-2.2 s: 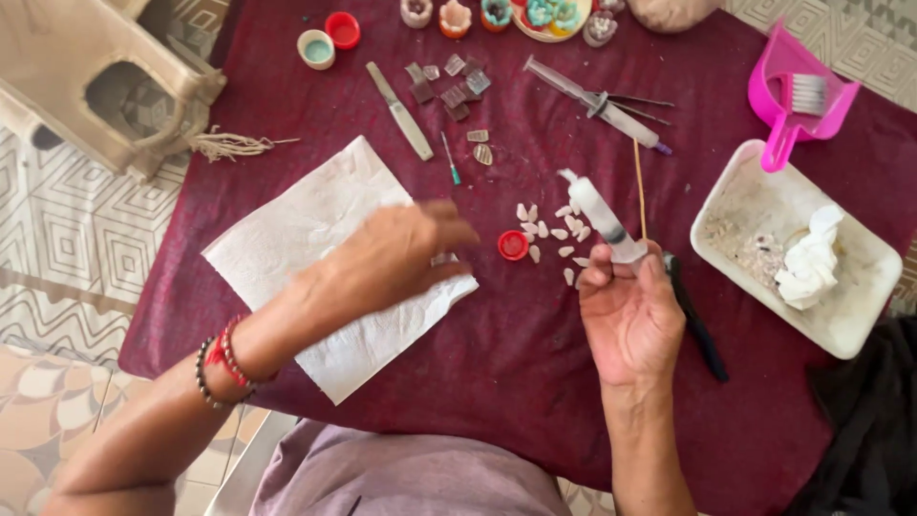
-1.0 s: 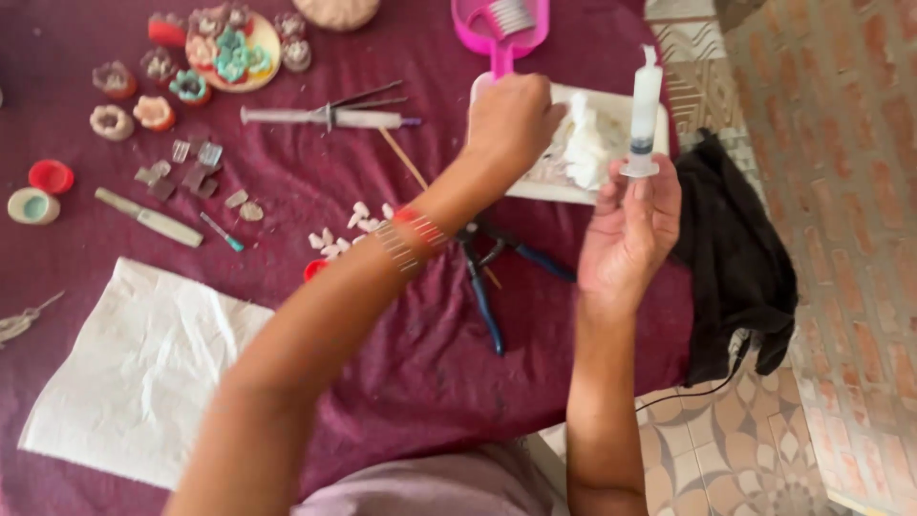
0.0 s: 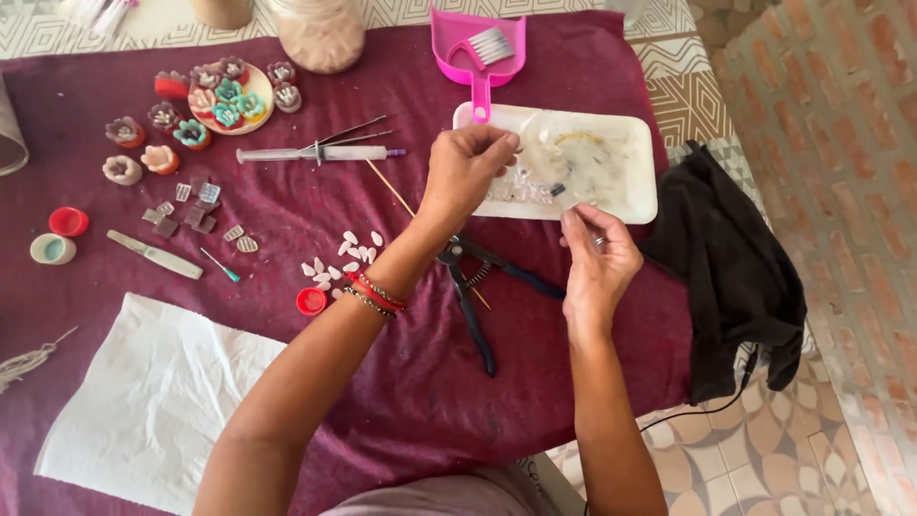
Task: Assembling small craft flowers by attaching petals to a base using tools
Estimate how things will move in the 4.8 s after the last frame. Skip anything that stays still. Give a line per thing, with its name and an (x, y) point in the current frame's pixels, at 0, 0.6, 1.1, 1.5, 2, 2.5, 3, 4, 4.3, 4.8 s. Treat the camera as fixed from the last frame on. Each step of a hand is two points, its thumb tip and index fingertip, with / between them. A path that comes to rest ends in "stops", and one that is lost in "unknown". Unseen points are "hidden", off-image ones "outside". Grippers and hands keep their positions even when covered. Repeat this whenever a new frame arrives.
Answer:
clear syringe with white paste: (556, 189) (546, 190) (534, 191) (542, 193) (392, 196) (367, 226) (383, 217) (349, 184) stops
crumpled white tissue: hidden hidden (530, 163) (513, 136) stops
needle with green hub: (225, 269) (225, 269) (225, 269) (225, 269) (225, 269) (216, 258) (219, 245) (256, 205) stops
left hand: (515, 139)/(517, 142) (516, 145)/(513, 136) (509, 139)/(511, 147) (406, 131)/(413, 132) (149, 241)/(161, 215) (255, 269)/(229, 286) (221, 263)/(211, 267) (160, 218)/(161, 195) (115, 234)/(127, 197) (209, 244)/(234, 235)
right hand: (568, 215)/(582, 207) (556, 219)/(568, 210) (538, 218)/(550, 203) (541, 234)/(550, 213) (389, 245)/(381, 231) (367, 263)/(381, 277) (376, 254)/(368, 236) (367, 199)/(343, 172) (357, 208)/(343, 194) (380, 271)/(370, 264)

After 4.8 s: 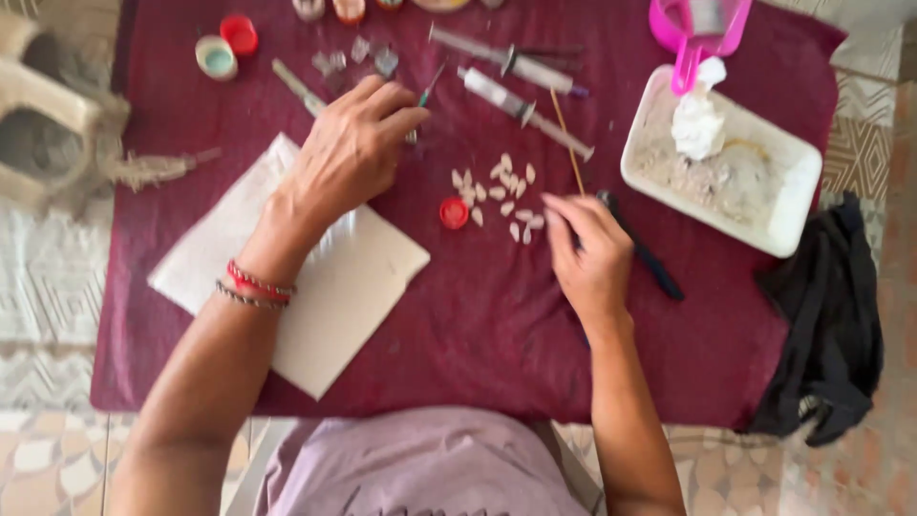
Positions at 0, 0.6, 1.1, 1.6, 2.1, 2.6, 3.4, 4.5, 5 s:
red bottle cap flower base: (454, 212) (454, 216) (458, 224) (448, 223) (435, 218) (426, 213) (418, 201) stops
small pale pink petal: hidden hidden (495, 214) (458, 219) (452, 225) (455, 222) (453, 227) hidden hidden
left hand: (394, 116)/(422, 116) (453, 252)/(457, 190) (452, 250)/(464, 190) (454, 251)/(466, 191) (447, 244)/(470, 181) (448, 246)/(471, 177) (450, 247)/(467, 195) (458, 200)/(450, 205) (464, 222)/(462, 201)
right hand: (553, 209)/(545, 198) (474, 218)/(472, 201) (502, 206)/(497, 198) (464, 217)/(462, 212) (462, 217)/(457, 217) (463, 217)/(459, 213) (470, 192)/(471, 183) (478, 201)/(483, 194) (481, 197)/(487, 202)

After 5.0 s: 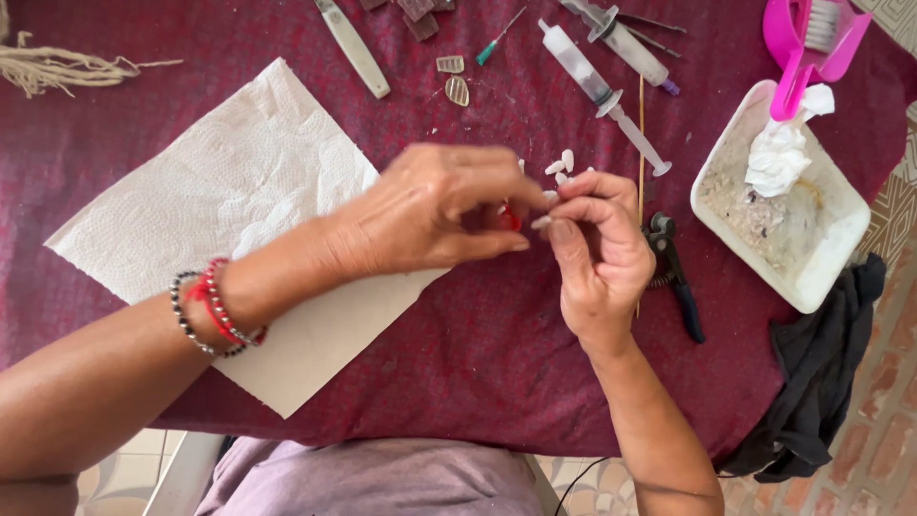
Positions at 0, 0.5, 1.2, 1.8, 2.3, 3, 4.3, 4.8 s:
red bottle cap flower base: (506, 219) (499, 223) (497, 225) (498, 226) (495, 238) (499, 225) stops
small pale pink petal: (540, 222) (511, 215) (502, 217) (501, 219) hidden hidden hidden hidden
small pale pink petal: hidden hidden hidden hidden hidden (524, 199) (500, 220) hidden
left hand: (529, 241)/(536, 216) (487, 246)/(512, 191) (491, 242)/(517, 195) (490, 247)/(514, 197) (479, 274)/(496, 210) (492, 236)/(492, 202) (484, 248)/(503, 196) (490, 233)/(508, 201)
right hand: (559, 213)/(557, 218) (521, 211)/(528, 208) (516, 211)/(520, 206) (508, 213)/(516, 208) (512, 203)/(524, 188) (528, 197)/(533, 206) (513, 218)/(511, 215) (594, 173)/(586, 162)

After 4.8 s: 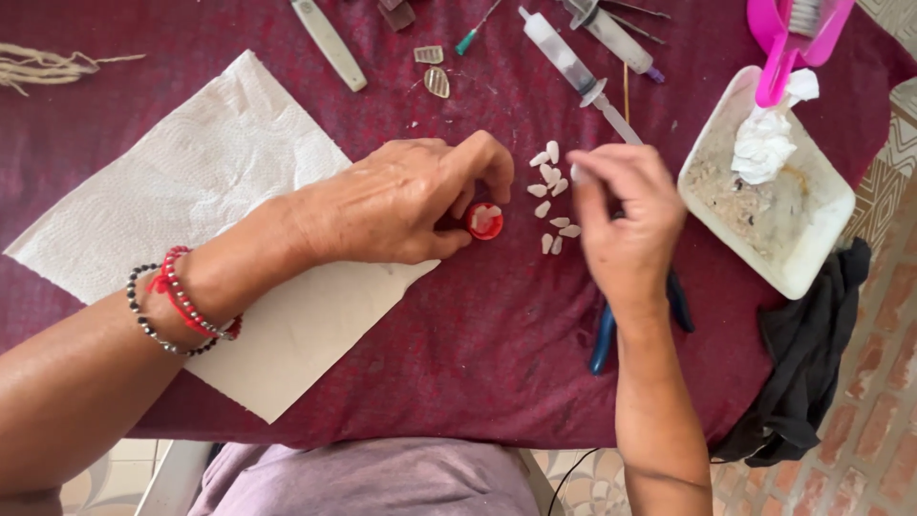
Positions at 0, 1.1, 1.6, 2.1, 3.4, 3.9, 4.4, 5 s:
small pale pink petal: (577, 172) (529, 209) (521, 221) (499, 218) (493, 221) hidden hidden hidden
small pale pink petal: (552, 151) (552, 151) (552, 151) (552, 151) (552, 151) (552, 151) (553, 151) (497, 222)
left hand: (476, 227)/(493, 195) (517, 223)/(522, 216) (503, 219)/(508, 223) (473, 250)/(508, 180) (485, 242)/(528, 145) (477, 278)/(522, 142) (435, 187)/(514, 119) (490, 228)/(527, 153)
right hand: (580, 164)/(571, 153) (531, 228)/(530, 227) (525, 219)/(531, 217) (508, 216)/(514, 214) (498, 220)/(517, 194) (529, 187)/(537, 166) (555, 156)/(549, 133) (507, 221)/(509, 216)

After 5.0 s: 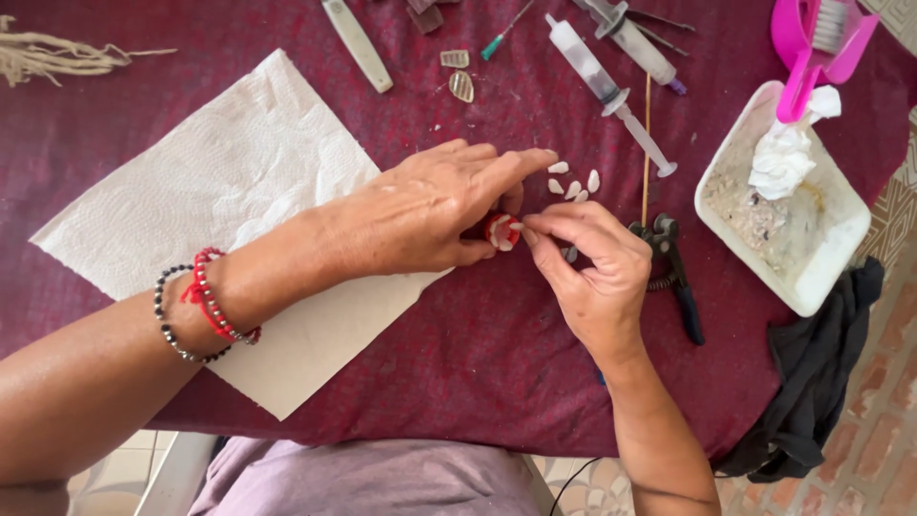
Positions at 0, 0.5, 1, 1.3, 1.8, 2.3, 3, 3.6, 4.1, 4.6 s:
left hand: (508, 232)/(550, 159) (504, 243)/(549, 152) (502, 247)/(552, 149) (504, 250)/(552, 149) (508, 249)/(553, 150) (504, 250)/(552, 151) (504, 251)/(551, 153) (493, 271)/(544, 153) (498, 246)/(555, 170) (483, 263)/(555, 165)
right hand: (526, 226)/(529, 221) (523, 226)/(534, 229) (517, 229)/(527, 232) (517, 227)/(525, 233) (521, 227)/(529, 233) (517, 229)/(525, 235) (515, 227)/(522, 234) (610, 188)/(606, 188) (616, 205)/(609, 198) (584, 259)/(589, 231)

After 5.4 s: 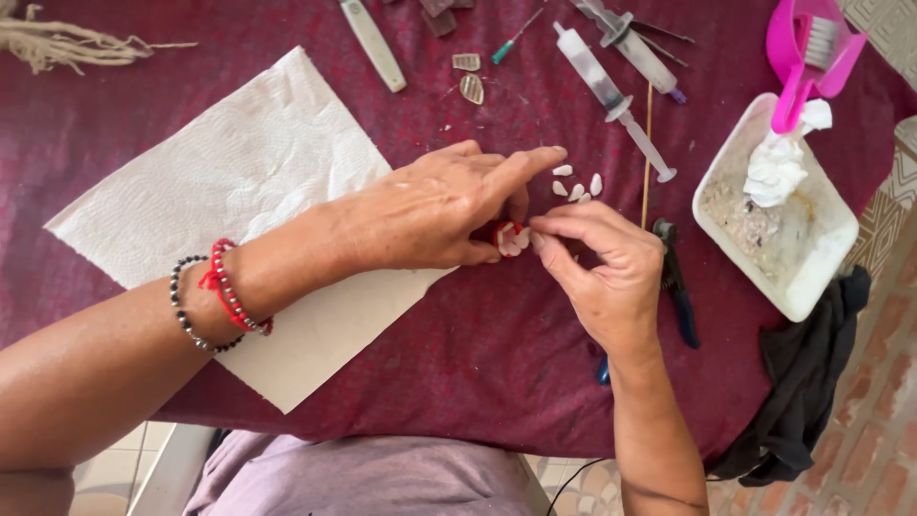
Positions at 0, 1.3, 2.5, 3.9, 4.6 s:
left hand: (514, 241)/(563, 157) (510, 249)/(560, 156) (506, 253)/(559, 154) (483, 223)/(571, 168) outside
right hand: (533, 229)/(534, 223) (540, 232)/(531, 223) (510, 225)/(523, 231) (595, 195)/(596, 186) (582, 359)/(681, 293)

